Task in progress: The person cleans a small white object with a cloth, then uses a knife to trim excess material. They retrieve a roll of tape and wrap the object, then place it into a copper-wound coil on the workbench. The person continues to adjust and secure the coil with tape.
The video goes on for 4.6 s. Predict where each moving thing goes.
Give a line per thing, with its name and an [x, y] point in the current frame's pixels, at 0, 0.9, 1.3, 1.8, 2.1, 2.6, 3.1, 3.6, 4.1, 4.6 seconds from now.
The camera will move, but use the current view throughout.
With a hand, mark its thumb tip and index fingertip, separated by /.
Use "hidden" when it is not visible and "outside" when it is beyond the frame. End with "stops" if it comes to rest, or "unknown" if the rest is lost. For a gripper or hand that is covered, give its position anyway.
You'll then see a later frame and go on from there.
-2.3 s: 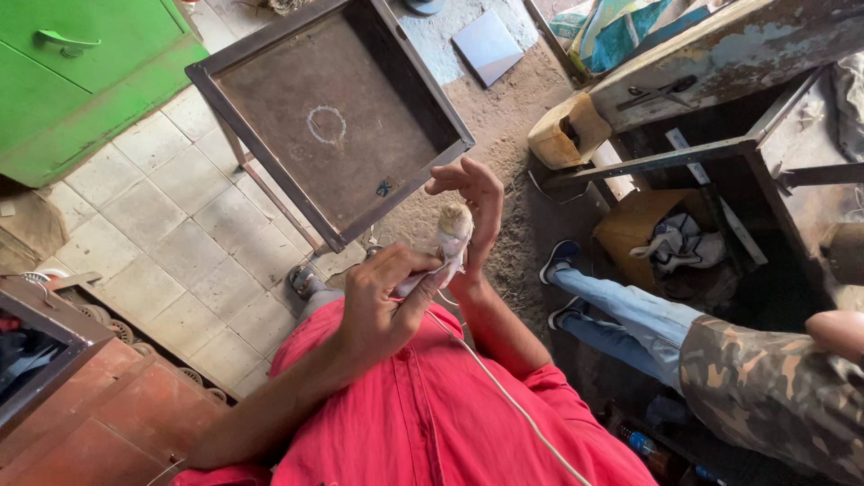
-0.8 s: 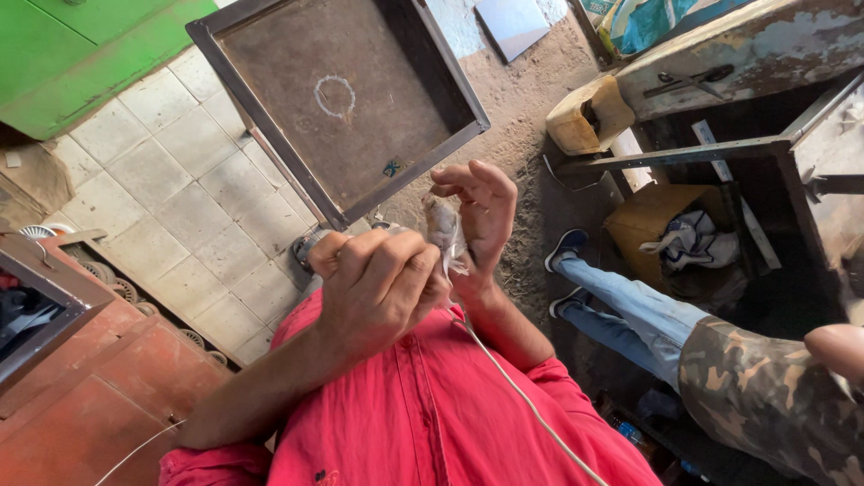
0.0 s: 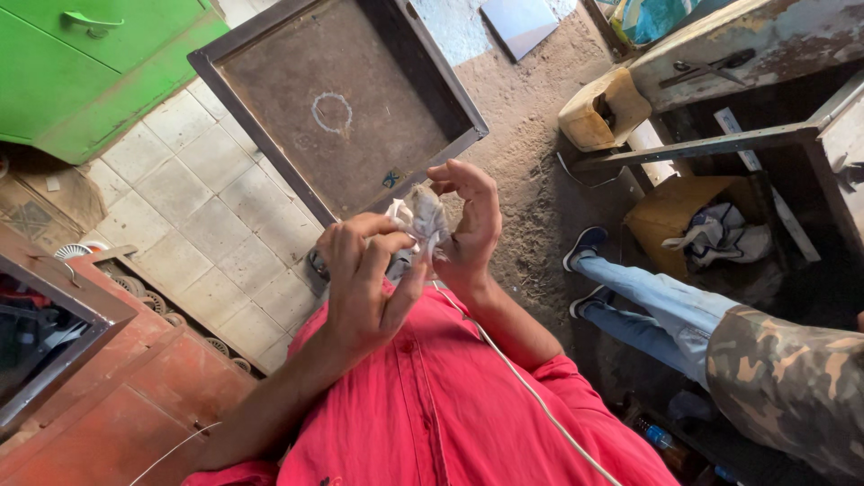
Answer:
white cloth strip: [412, 243] [236, 360] outside outside outside outside outside outside outside outside
left hand: [426, 262]/[410, 238] [240, 377]/[219, 347] outside outside outside outside outside outside outside outside
right hand: [411, 205]/[451, 165] [238, 280]/[203, 255] outside outside outside outside outside outside outside outside

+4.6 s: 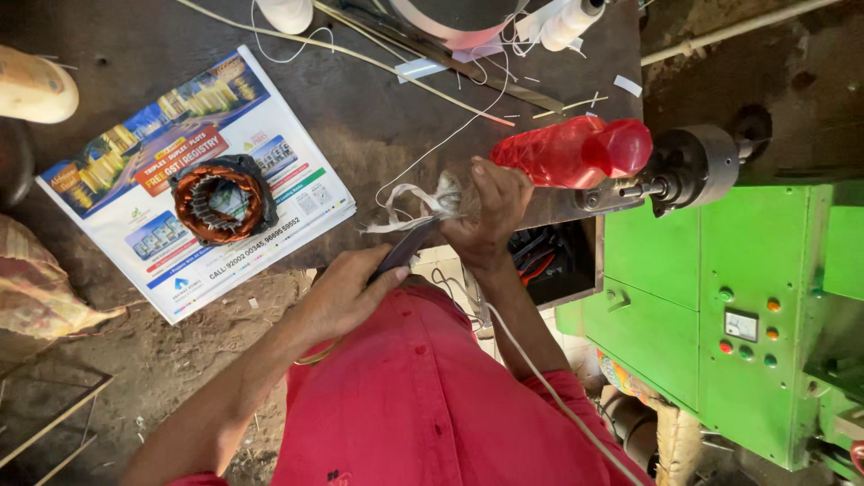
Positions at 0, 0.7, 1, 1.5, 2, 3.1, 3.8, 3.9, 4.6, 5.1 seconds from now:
white cloth strip: [408, 207] [393, 216] [394, 213] [390, 219] [383, 221] [381, 215] [378, 222] [376, 223] [367, 233] [358, 232]
brass-handled scissors: [381, 270] [362, 276] [358, 274] [355, 283] [354, 283] [359, 275] [363, 266] stops
left hand: [403, 271]/[393, 275] [388, 275]/[380, 267] [385, 269]/[376, 261] [381, 280]/[373, 270] [380, 281]/[374, 272] [385, 272]/[379, 266] [386, 266]/[373, 257] [387, 267]/[376, 255] [385, 269]/[381, 246] [384, 262]/[385, 244]
right hand: [450, 200]/[477, 170] [422, 208]/[467, 181] [418, 206]/[464, 188] [409, 209]/[466, 190] [401, 213]/[475, 203] [407, 211]/[473, 203] [413, 203]/[481, 167] [407, 205]/[477, 175] [401, 206]/[457, 182] [390, 213]/[457, 174]

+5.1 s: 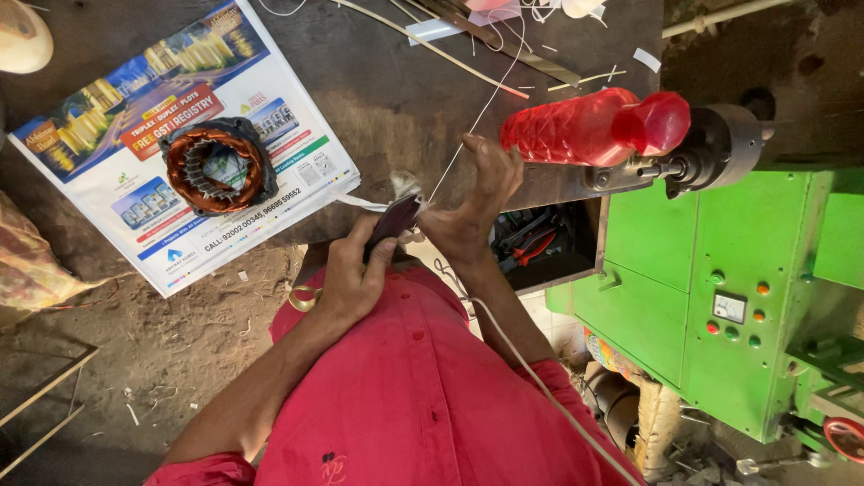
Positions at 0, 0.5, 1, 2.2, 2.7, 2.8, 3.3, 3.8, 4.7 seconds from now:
white cloth strip: [369, 205] [364, 209] [370, 226] [419, 186] [434, 188] [432, 190] [425, 202] [430, 215] [410, 201]
brass-handled scissors: [374, 243] [374, 241] [378, 242] [354, 98] stops
left hand: [393, 238]/[394, 219] [389, 243]/[389, 228] [395, 246]/[393, 225] [384, 72]/[373, 69] [436, 182]/[434, 175] [434, 175]/[432, 172] [435, 207]/[432, 195] [426, 199]/[421, 192] [408, 200]/[402, 199]
right hand: [401, 186]/[479, 146] [398, 192]/[468, 131] [396, 188]/[449, 120] [470, 148]/[499, 106] [447, 168]/[484, 126] [439, 172]/[479, 127] [437, 189]/[487, 130] [429, 194]/[467, 149] [424, 186]/[471, 143]

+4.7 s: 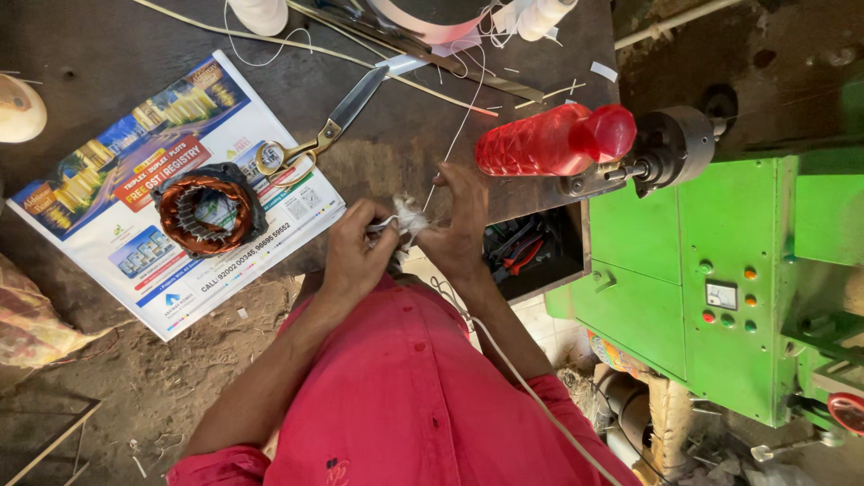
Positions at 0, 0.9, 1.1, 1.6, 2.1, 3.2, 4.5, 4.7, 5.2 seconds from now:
white cloth strip: [393, 224] [400, 248] [403, 250] [472, 286] [500, 381] outside outside outside outside
left hand: [391, 223]/[386, 223] [400, 239]/[403, 230] [410, 240]/[411, 231] [475, 253]/[484, 241] [516, 351]/[527, 355] outside outside outside outside
right hand: [405, 208]/[443, 165] [403, 208]/[440, 164] [414, 211]/[452, 170] [473, 267]/[508, 236] [479, 418]/[508, 393] outside outside outside outside

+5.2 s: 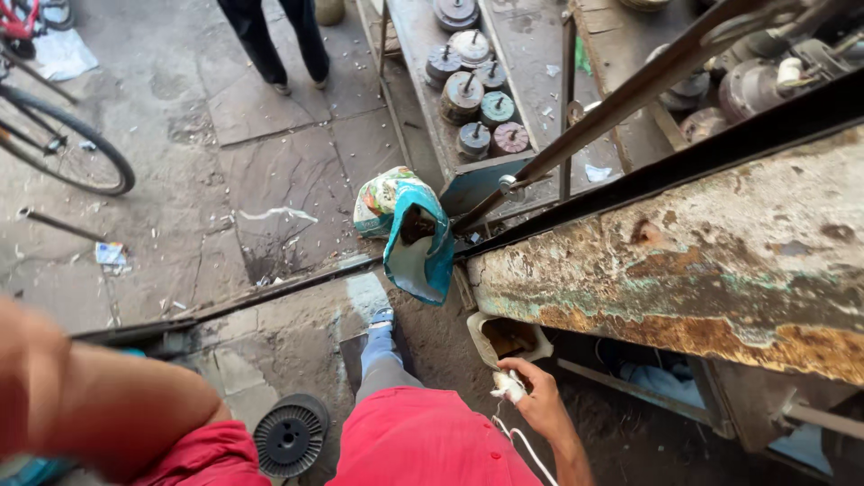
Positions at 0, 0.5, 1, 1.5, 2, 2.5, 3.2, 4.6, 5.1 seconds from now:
left hand: [102, 188]/[85, 155] [485, 389]/[504, 379] outside outside outside outside outside outside outside
right hand: [504, 385]/[497, 365] outside outside outside outside outside outside outside outside

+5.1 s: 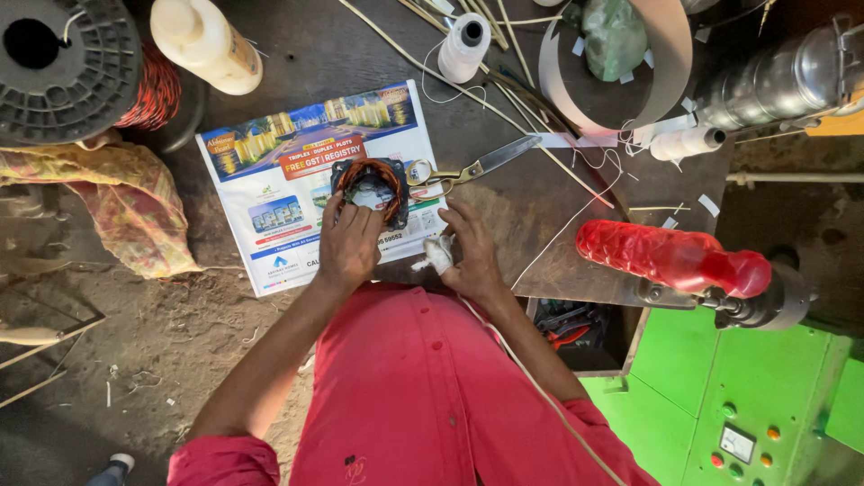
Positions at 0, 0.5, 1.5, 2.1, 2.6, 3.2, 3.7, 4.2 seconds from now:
copper-wound stator coil: [370, 192] [373, 194] outside hidden hidden hidden hidden hidden
left hand: [381, 223]/[381, 213] [391, 218]/[384, 215] outside outside outside outside outside outside
right hand: [430, 244]/[442, 210] [425, 275]/[455, 220] outside outside outside outside outside outside

